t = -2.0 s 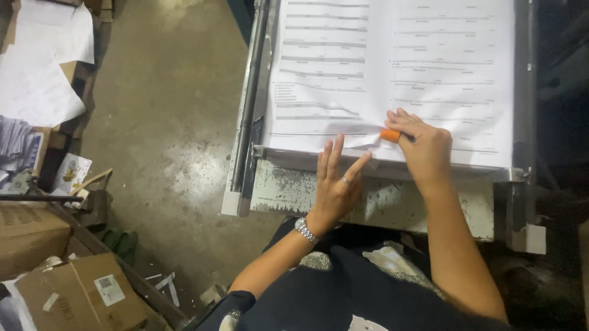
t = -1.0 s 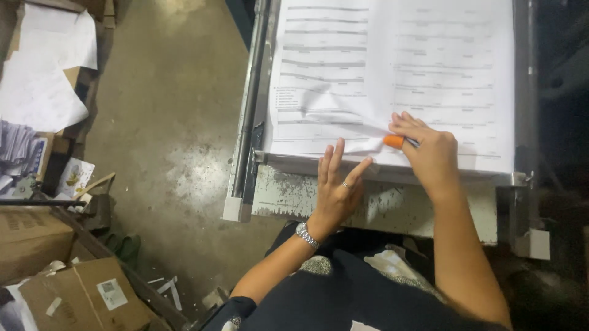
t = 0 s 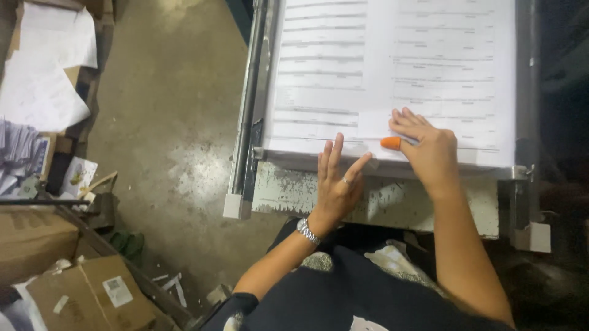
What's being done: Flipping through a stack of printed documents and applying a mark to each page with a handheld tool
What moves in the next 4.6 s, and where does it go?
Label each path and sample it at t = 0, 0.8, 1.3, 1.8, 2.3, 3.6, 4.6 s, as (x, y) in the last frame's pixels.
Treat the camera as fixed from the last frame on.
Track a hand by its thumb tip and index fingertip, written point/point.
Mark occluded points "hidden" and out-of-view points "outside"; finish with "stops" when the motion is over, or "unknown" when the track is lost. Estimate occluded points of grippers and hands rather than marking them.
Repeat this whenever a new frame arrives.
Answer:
right hand: (382, 139)/(386, 122) (388, 135)/(389, 119) (397, 132)/(391, 122) (400, 129)/(390, 123) (397, 131)/(390, 120) (388, 146)/(392, 125) (390, 146)/(392, 122)

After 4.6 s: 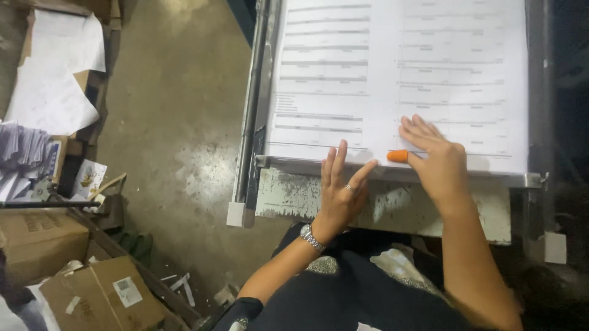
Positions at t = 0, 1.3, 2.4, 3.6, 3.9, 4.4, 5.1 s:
printed paper sheet: (399, 77) (400, 74) (398, 54) (397, 82) (400, 75) stops
right hand: (393, 152)/(395, 128) (403, 136)/(399, 127) (394, 152)/(403, 128) (394, 147)/(396, 127) (390, 156)/(402, 124) (391, 154)/(400, 125) (392, 141)/(394, 127)

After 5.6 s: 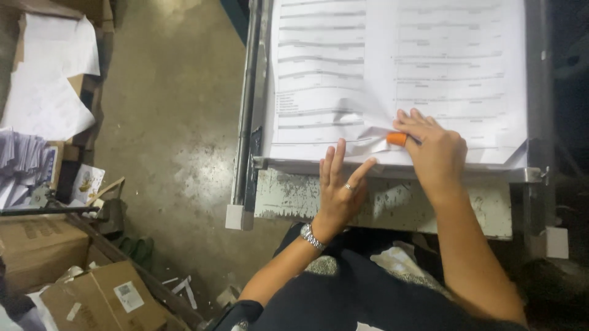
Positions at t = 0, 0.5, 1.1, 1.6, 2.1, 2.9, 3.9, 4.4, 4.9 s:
right hand: (394, 136)/(389, 122) (391, 134)/(387, 125) (385, 140)/(393, 114) (391, 152)/(395, 120) (389, 152)/(396, 120) (399, 133)/(395, 123) (405, 137)/(398, 125) (392, 147)/(399, 122) (391, 151)/(397, 121)

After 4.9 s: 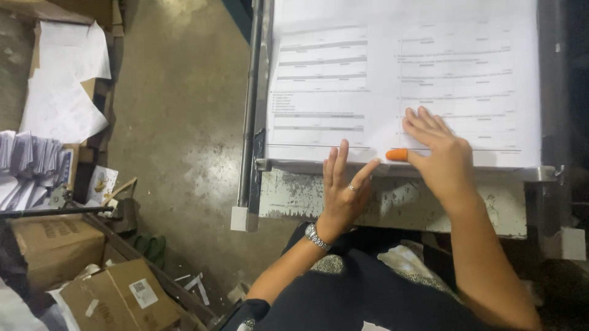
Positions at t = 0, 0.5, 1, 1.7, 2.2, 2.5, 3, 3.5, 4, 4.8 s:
right hand: (395, 151)/(400, 120) (395, 153)/(399, 126) (395, 151)/(400, 125) (393, 148)/(399, 125) (388, 150)/(395, 125) (393, 144)/(398, 119) (402, 130)/(399, 122) (396, 135)/(396, 120) (399, 134)/(396, 122) (391, 150)/(395, 126)

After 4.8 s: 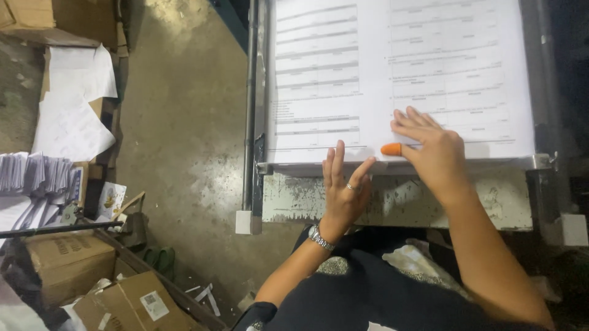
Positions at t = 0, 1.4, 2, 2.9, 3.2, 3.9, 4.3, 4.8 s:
printed paper sheet: (397, 72) (394, 64) (398, 70) (403, 58) (398, 67) stops
right hand: (387, 148)/(389, 124) (386, 137)/(389, 119) (384, 152)/(388, 121) (393, 136)/(388, 117) (393, 135)/(387, 126) (390, 146)/(392, 119) (398, 129)/(389, 121) (385, 145)/(387, 116)

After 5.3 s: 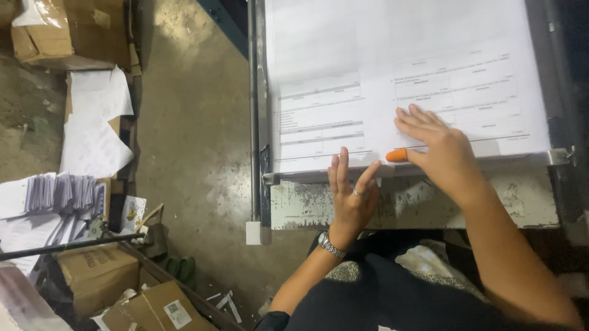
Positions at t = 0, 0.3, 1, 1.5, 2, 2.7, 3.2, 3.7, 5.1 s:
printed paper sheet: (400, 72) (401, 68) (400, 71) (399, 70) (399, 71) (390, 80) (390, 84) stops
left hand: (373, 178)/(380, 162) (372, 177)/(380, 161) (373, 179)/(380, 163) (373, 177)/(379, 162) (374, 176)/(380, 160) (370, 179)/(378, 163) (367, 176)/(372, 162) (361, 175)/(371, 164) (367, 177)/(373, 164)
right hand: (394, 152)/(391, 122) (398, 134)/(393, 125) (396, 145)/(395, 125) (397, 155)/(393, 126) (387, 139)/(401, 102) (393, 153)/(380, 109) (403, 132)/(386, 106) (382, 149)/(381, 112) (389, 153)/(389, 108)

